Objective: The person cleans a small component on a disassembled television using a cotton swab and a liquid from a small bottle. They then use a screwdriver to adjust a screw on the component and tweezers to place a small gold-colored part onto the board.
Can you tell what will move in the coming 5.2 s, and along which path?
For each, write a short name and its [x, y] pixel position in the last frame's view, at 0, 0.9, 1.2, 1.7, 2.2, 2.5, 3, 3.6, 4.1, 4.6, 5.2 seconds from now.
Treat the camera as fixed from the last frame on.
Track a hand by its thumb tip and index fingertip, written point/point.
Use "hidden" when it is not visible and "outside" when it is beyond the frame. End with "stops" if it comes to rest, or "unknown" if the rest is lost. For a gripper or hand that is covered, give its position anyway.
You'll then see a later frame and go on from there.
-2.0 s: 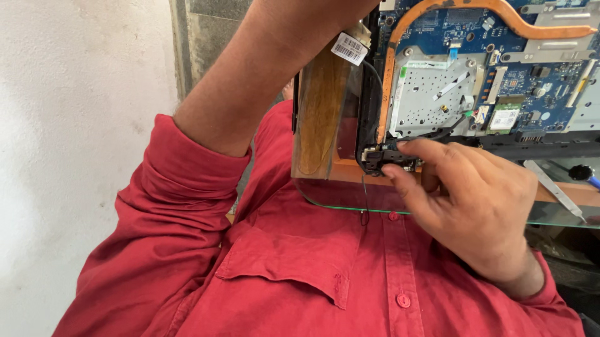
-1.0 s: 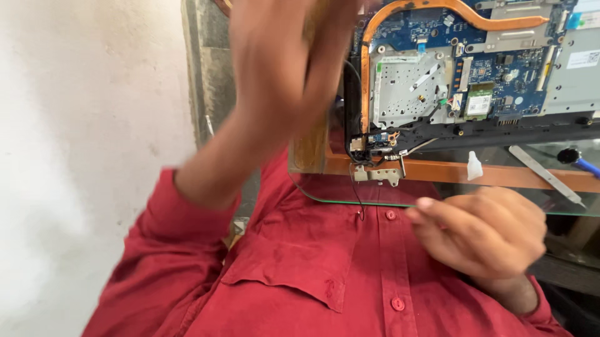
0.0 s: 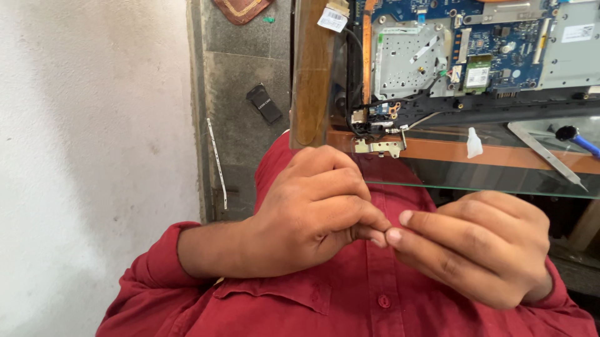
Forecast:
small brass threaded insert: hidden [495, 226] [483, 220] [459, 196] [372, 134] [355, 128] stops
metal tweezers: [547, 155] [547, 155] [547, 155] [547, 155] [547, 155] [547, 155] [547, 155] [547, 155] [547, 155] [547, 155] [528, 162]
left hand: [387, 241]/[381, 226] [398, 255]/[379, 222] [355, 197]/[338, 183] [347, 152]/[338, 144] [336, 169]/[335, 156] [328, 158]/[331, 150] [324, 156]/[326, 151] [327, 149]/[328, 137] [337, 134]/[347, 122] [342, 134]/[353, 123] [345, 135]/[358, 127]
right hand: [393, 235]/[393, 226] [503, 234]/[490, 228] [489, 227]/[481, 219] [450, 192]/[460, 185] [380, 135]/[383, 120] [369, 132]/[367, 114] [363, 137]/[360, 122] [397, 145]/[392, 124] [429, 164]/[439, 155] [450, 176]/[467, 169] [584, 194]/[583, 197]

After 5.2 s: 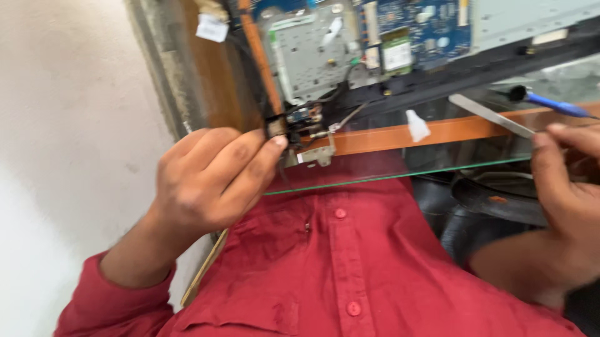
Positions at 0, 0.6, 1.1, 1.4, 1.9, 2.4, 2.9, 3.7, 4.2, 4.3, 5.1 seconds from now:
small brass threaded insert: [283, 136] [283, 136] [283, 136] [283, 136] [283, 136] [283, 136] [279, 137] [300, 148] hidden hidden hidden
metal tweezers: [497, 118] [517, 113] [462, 144] [398, 182] [355, 220] [348, 207] [349, 211] [385, 187] [367, 250] [367, 257] [357, 322]
left hand: [270, 148]/[278, 140] [262, 146]/[265, 143] [251, 146]/[240, 142] [245, 161]/[232, 154] [244, 170]/[236, 152] [241, 144]/[224, 129] [239, 140]/[226, 129] [240, 150]/[224, 141] [257, 225]/[257, 202] [259, 231]/[259, 210] outside
right hand: [556, 145]/[557, 147] [510, 134]/[516, 128] [500, 168]/[522, 148] [400, 183]/[427, 157] [340, 204]/[385, 181] [330, 184]/[406, 207] [327, 179]/[397, 205] [353, 179]/[452, 177] [348, 253]/[438, 242] [338, 251]/[403, 239] [351, 233]/[357, 224]

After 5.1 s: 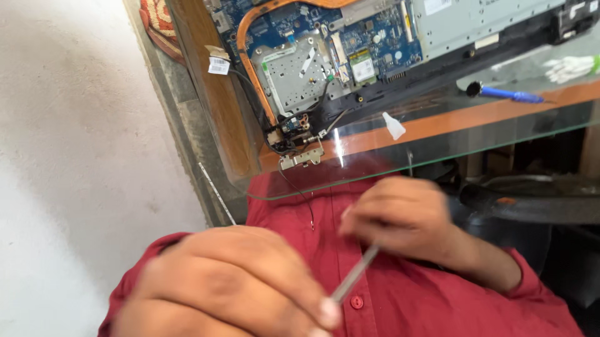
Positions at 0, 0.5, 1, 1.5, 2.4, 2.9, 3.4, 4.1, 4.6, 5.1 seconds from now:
small brass threaded insert: hidden [119, 272] [197, 201] [157, 191] [196, 139] [239, 114] [242, 109] [239, 107] stops
metal tweezers: [354, 273] [195, 252] [205, 193] hidden hidden [230, 142] [230, 144] [228, 139] stops
small white glue bottle: [394, 126] [404, 124] [336, 145] [289, 146] [282, 144] [274, 142] [273, 142] [288, 147] [268, 139] [266, 139]
left hand: [272, 307]/[289, 315] [137, 283]/[134, 251] [185, 207]/[185, 191] [144, 189]/[147, 173] [195, 142]/[194, 130] [228, 117]/[231, 115] [232, 114]/[232, 112] [231, 112]/[232, 102] [228, 113]/[233, 105] [227, 110]/[233, 110]
right hand: [353, 222]/[357, 210] [403, 126]/[417, 121] [343, 138]/[345, 130] [303, 150]/[303, 136] [297, 155]/[296, 142] [288, 151]/[286, 141] [287, 153]/[284, 142] [306, 156]/[305, 143] [284, 157]/[280, 138] [282, 156]/[274, 140]

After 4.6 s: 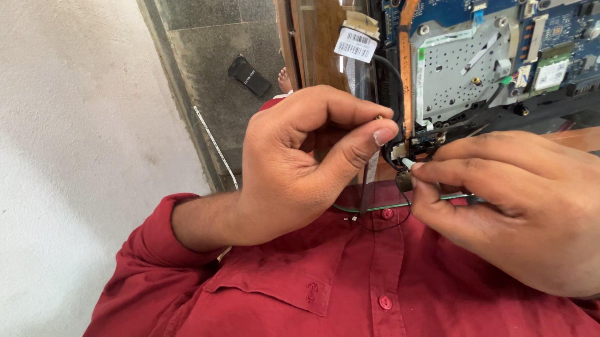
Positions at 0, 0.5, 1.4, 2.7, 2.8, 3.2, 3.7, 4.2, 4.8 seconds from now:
small brass threaded insert: [380, 117] [382, 117] [379, 117] [390, 120] [390, 120] [410, 143] [343, 187] [366, 261] [473, 330]
metal tweezers: [371, 168] [369, 171] [374, 170] [370, 177] [370, 179] [389, 196] [377, 239] [423, 301] outside
small white glue bottle: [409, 164] [406, 163] [439, 166] [412, 166] [446, 171] [503, 162] [552, 145] [559, 139] [563, 138]
left hand: [381, 135]/[381, 120] [384, 133]/[380, 127] [383, 135]/[377, 126] [389, 138]/[389, 129] [388, 140]/[390, 127] [399, 180]/[405, 144] [368, 240]/[367, 204] [401, 296]/[390, 267] outside
right hand: [419, 184]/[428, 165] [416, 183]/[418, 166] [451, 169]/[460, 153] [458, 172]/[442, 168] [472, 169]/[466, 168] [516, 164]/[524, 161] [554, 154]/[575, 151] [566, 148]/[592, 146] outside

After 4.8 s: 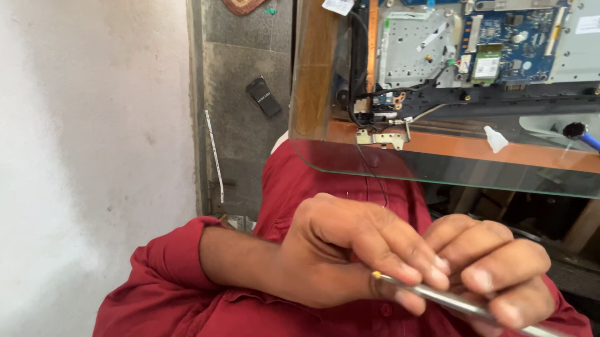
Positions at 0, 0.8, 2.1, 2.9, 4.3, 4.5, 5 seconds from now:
small brass threaded insert: [377, 275] [394, 154] [372, 129] [359, 116] [356, 114] stops
metal tweezers: [452, 301] [462, 158] [442, 168] [416, 152] [411, 144] [411, 143] [413, 149]
left hand: [401, 300]/[405, 278] [347, 145]/[335, 117] [323, 119]/[322, 105] [324, 111]/[335, 96] [328, 115]/[337, 102] [329, 117]/[337, 105] [331, 120]/[338, 108]
right hand: [508, 324]/[501, 309] [500, 180]/[494, 146] [441, 180]/[474, 147] [408, 158]/[435, 135] [399, 143]/[420, 122] [400, 131]/[415, 120] [394, 132]/[410, 126]

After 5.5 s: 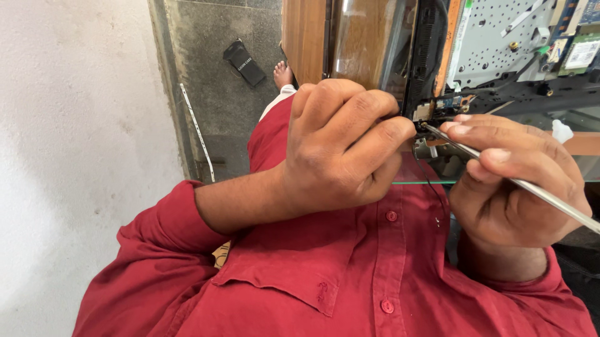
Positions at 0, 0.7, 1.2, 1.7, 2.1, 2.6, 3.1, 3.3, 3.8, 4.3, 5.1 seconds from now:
metal tweezers: [515, 179] [524, 187] [538, 183] [547, 161] [536, 173] [545, 158] [550, 172] [551, 169] [548, 172] [554, 164] [574, 134]
left hand: [393, 132]/[408, 123] [395, 133]/[407, 128] [393, 136]/[405, 132] [398, 148]/[424, 135] [405, 144]/[417, 130] [409, 139]/[414, 125] stops
right hand: [480, 146]/[498, 142] [456, 139]/[482, 136] [454, 136]/[477, 132] [460, 132]/[485, 119] [453, 142]/[480, 127] [453, 137]/[478, 121] [452, 142]/[487, 125] [454, 144]/[489, 124] [467, 136]/[487, 127] [460, 141]/[493, 121] [557, 140]/[575, 123]

